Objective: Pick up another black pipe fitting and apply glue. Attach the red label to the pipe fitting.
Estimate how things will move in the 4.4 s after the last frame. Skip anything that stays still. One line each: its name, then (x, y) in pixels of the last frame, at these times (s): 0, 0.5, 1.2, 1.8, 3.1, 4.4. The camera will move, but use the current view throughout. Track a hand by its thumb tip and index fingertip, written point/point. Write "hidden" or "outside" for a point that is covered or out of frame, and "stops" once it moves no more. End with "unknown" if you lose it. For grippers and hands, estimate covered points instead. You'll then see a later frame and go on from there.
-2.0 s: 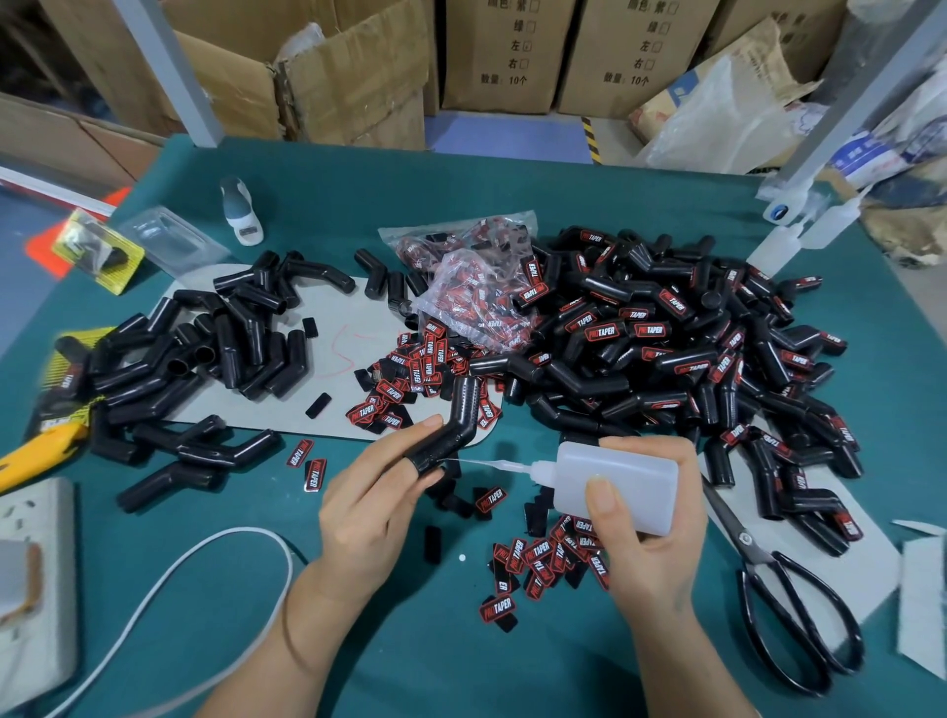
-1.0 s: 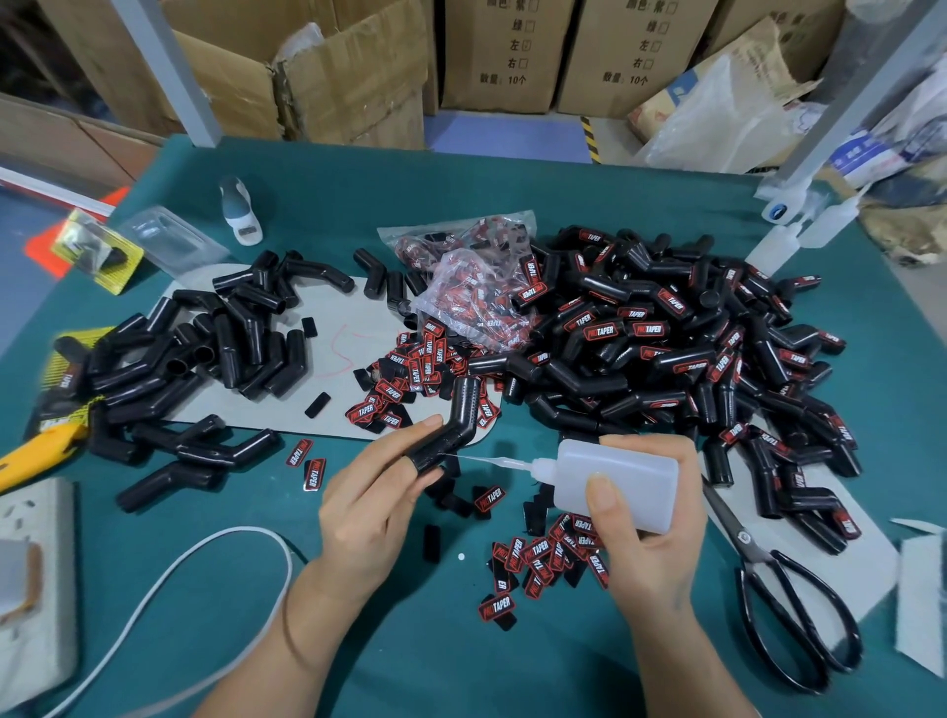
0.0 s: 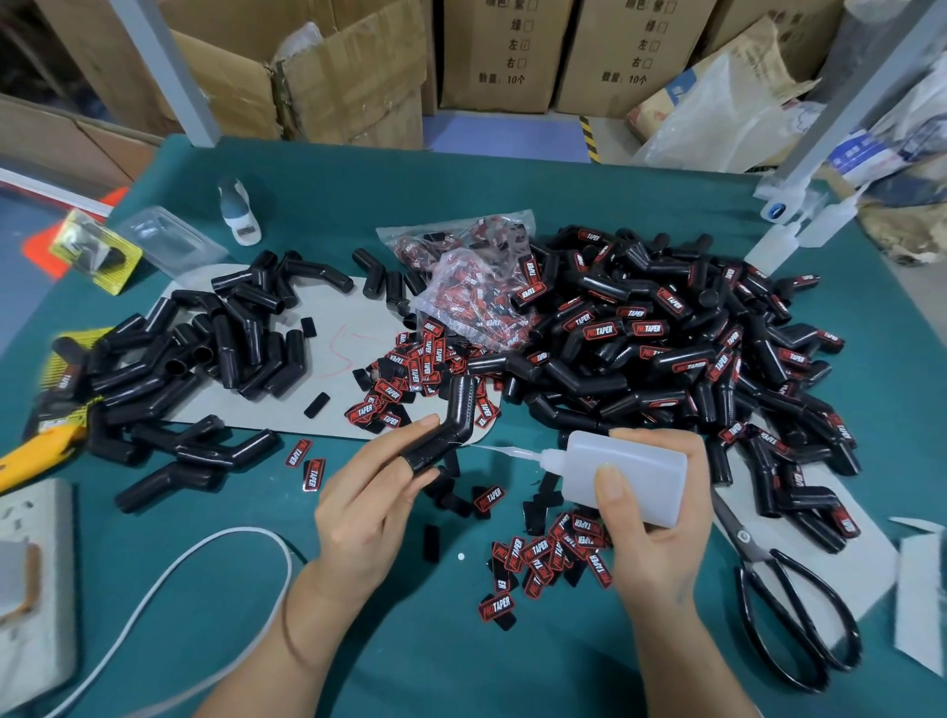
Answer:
black angled pipe fitting: (454, 426) (455, 431) (440, 414) (412, 413) (418, 425) (441, 460)
white squeeze glue bottle: (621, 477) (607, 485) (640, 453) (517, 431) stops
small red label: (488, 497) (488, 497) (488, 497) (488, 497) (484, 502) (468, 488)
left hand: (420, 451)/(421, 451) (426, 454)/(423, 454) (403, 429)/(424, 418) (410, 415)/(395, 401) (407, 430)/(425, 408) (435, 462)/(443, 406)
right hand: (606, 465)/(630, 435) (591, 477)/(610, 444) (633, 438)/(639, 421) (505, 442)/(521, 429) (489, 497)/(481, 494) (468, 488)/(477, 492)

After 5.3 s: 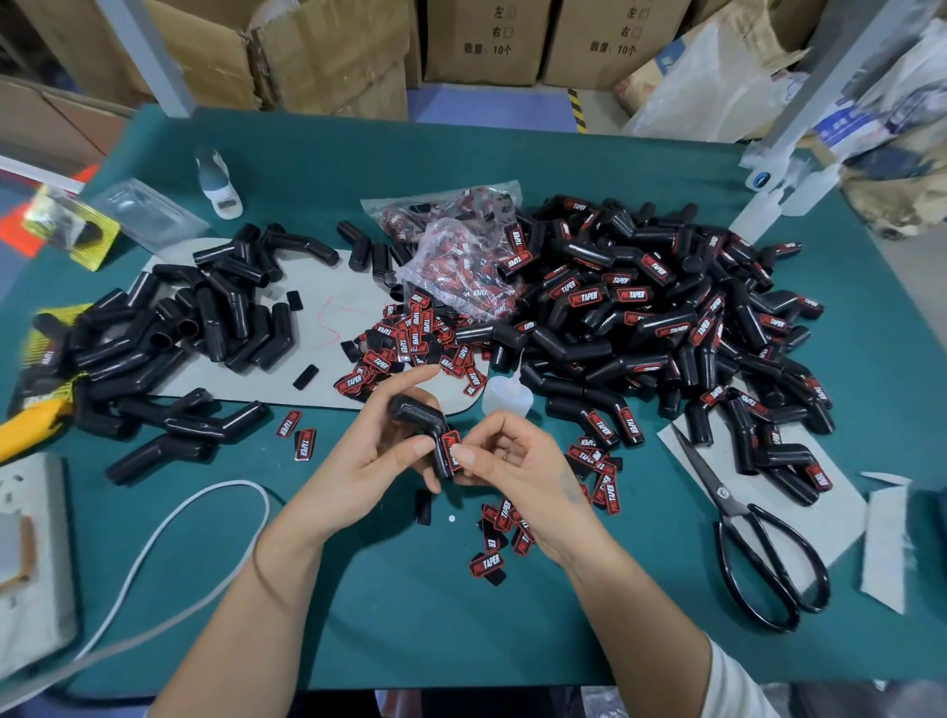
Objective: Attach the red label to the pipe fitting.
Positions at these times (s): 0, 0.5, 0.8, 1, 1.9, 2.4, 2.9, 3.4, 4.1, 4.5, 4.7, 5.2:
black angled pipe fitting: (432, 422) (431, 421) (432, 421) (431, 421) (432, 422) (433, 422) (432, 421) (433, 421) (406, 405) (427, 412) stops
small red label: (453, 450) (451, 451) (451, 451) (454, 450) (452, 451) (451, 452) (451, 451) (451, 450) (436, 419) (454, 420) stops
left hand: (429, 429)/(431, 367) (429, 428)/(432, 367) (429, 428)/(432, 368) (431, 426)/(430, 366) (428, 432)/(437, 370) (428, 431)/(436, 370) (430, 430)/(434, 370) (429, 432)/(439, 370) (414, 414)/(410, 371) (440, 416)/(432, 384) (445, 419)/(440, 390) (444, 423)/(443, 397)
right hand: (452, 452)/(464, 453) (450, 453)/(463, 453) (452, 452)/(464, 454) (454, 449)/(466, 452) (451, 452)/(464, 453) (449, 451)/(463, 452) (450, 449)/(465, 453) (450, 450)/(467, 452) (464, 438)/(469, 446) (467, 439)/(461, 420) (467, 439)/(464, 424) (465, 438)/(465, 433)

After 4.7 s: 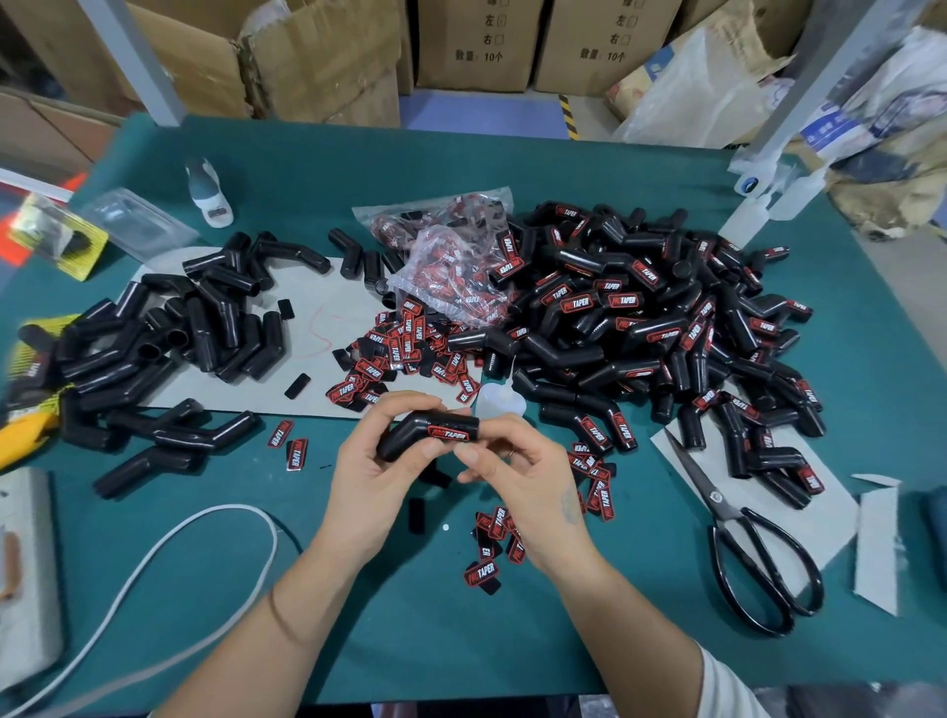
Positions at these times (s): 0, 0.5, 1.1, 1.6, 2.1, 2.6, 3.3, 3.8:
left hand: (437, 428)/(432, 398) (437, 431)/(435, 405) (436, 430)/(434, 401) (441, 434)/(436, 402) (442, 434)/(437, 404) (442, 432)/(439, 401) (438, 438)/(415, 421) (432, 439)/(441, 443)

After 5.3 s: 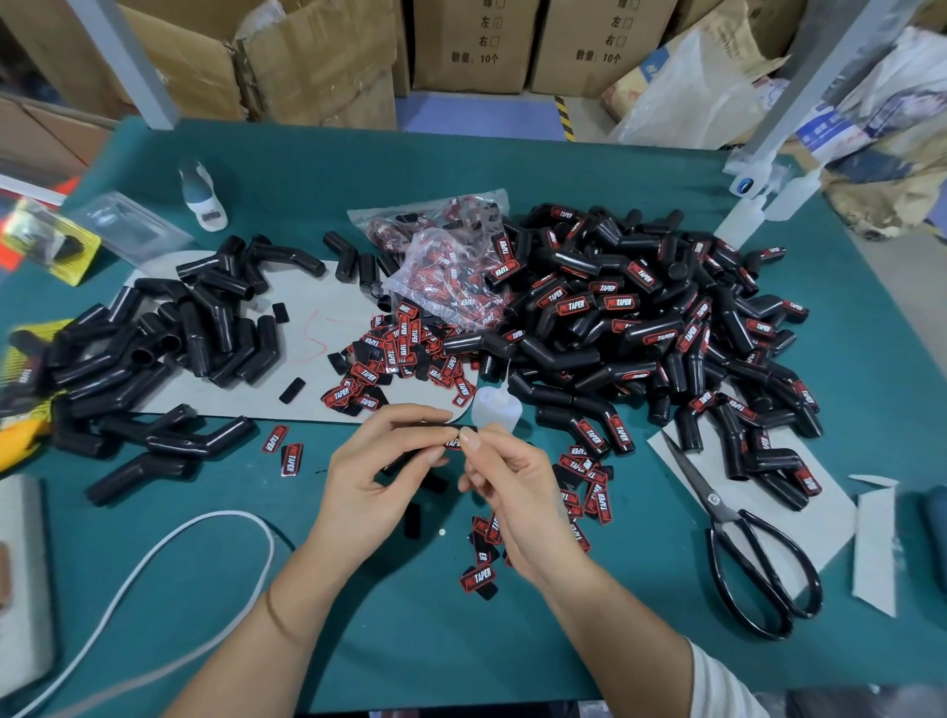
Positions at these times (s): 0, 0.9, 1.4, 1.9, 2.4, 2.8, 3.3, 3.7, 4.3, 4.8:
left hand: (434, 444)/(450, 429) (432, 446)/(446, 428) (431, 440)/(441, 427) (427, 443)/(444, 426) (431, 441)/(441, 436) (426, 441)/(432, 428) (430, 441)/(432, 426) (429, 442)/(448, 428) stops
right hand: (463, 436)/(450, 457) (465, 431)/(446, 445) (458, 435)/(443, 455) (452, 436)/(437, 438) (451, 441)/(455, 475) (453, 439)/(459, 480) (455, 438)/(464, 483) (454, 439)/(452, 464) (448, 451)/(444, 450) (446, 456)/(442, 442)

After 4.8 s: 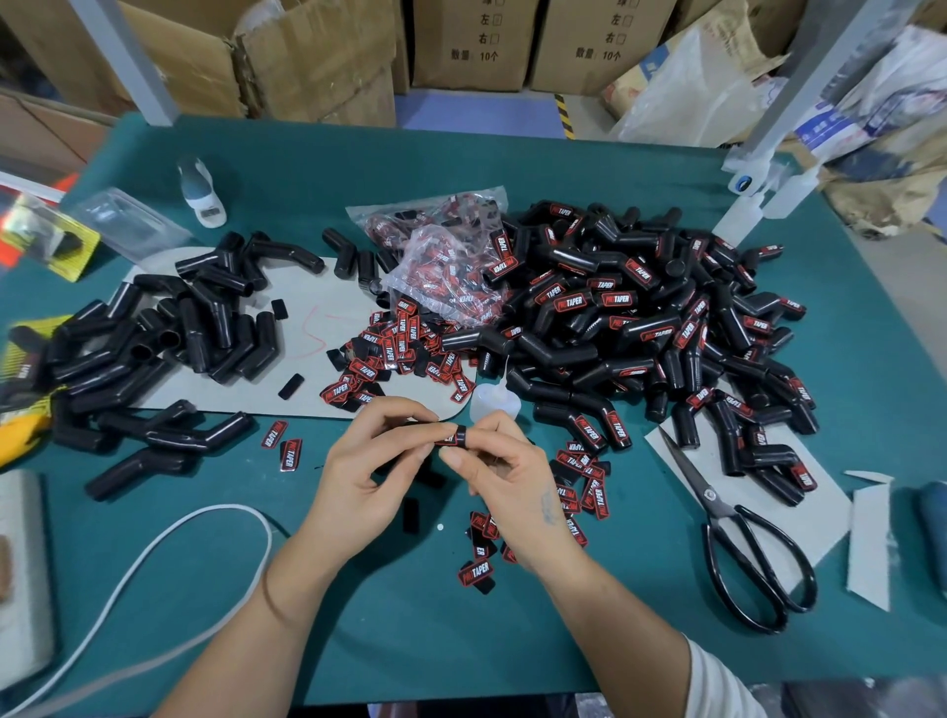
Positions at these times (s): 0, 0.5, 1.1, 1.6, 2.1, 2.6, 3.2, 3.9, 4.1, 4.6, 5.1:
left hand: (425, 436)/(448, 422) (427, 439)/(450, 421) (428, 438)/(449, 424) (425, 435)/(443, 417) (425, 434)/(442, 417) (432, 445)/(422, 405) (431, 443)/(437, 436) (428, 438)/(440, 428) (433, 440)/(440, 430) (435, 449)/(440, 438) (431, 441)/(439, 426)
right hand: (444, 451)/(440, 437) (449, 447)/(443, 443) (449, 447)/(443, 444) (450, 447)/(444, 443) (451, 447)/(444, 445) (452, 433)/(453, 461) (456, 432)/(458, 467) (459, 430)/(459, 477) (459, 437)/(465, 490) (460, 441)/(467, 493) (455, 437)/(438, 472)

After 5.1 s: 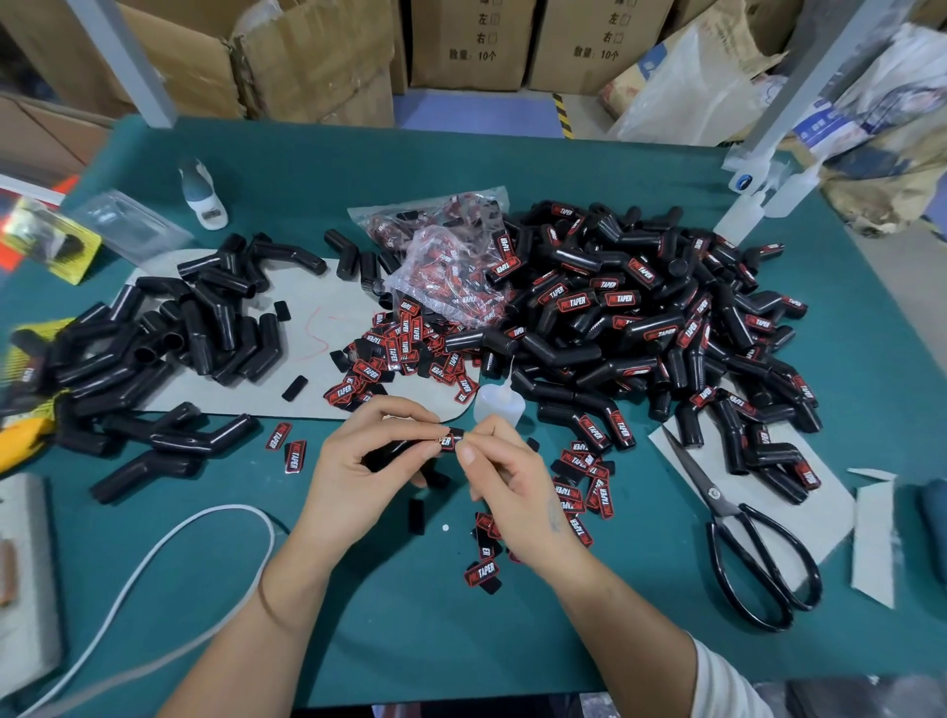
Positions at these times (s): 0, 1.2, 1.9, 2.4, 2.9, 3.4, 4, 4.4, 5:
left hand: (436, 442)/(445, 427) (433, 440)/(443, 420) (439, 447)/(433, 430) (431, 441)/(427, 409) (426, 436)/(439, 417) (423, 431)/(432, 426) (438, 441)/(446, 431) stops
right hand: (461, 438)/(445, 473) (457, 442)/(443, 451) (456, 445)/(445, 446) (462, 441)/(446, 447) (454, 445)/(443, 456) (456, 436)/(437, 443) (445, 448)/(439, 450) (451, 455)/(440, 455) (449, 456)/(436, 448)

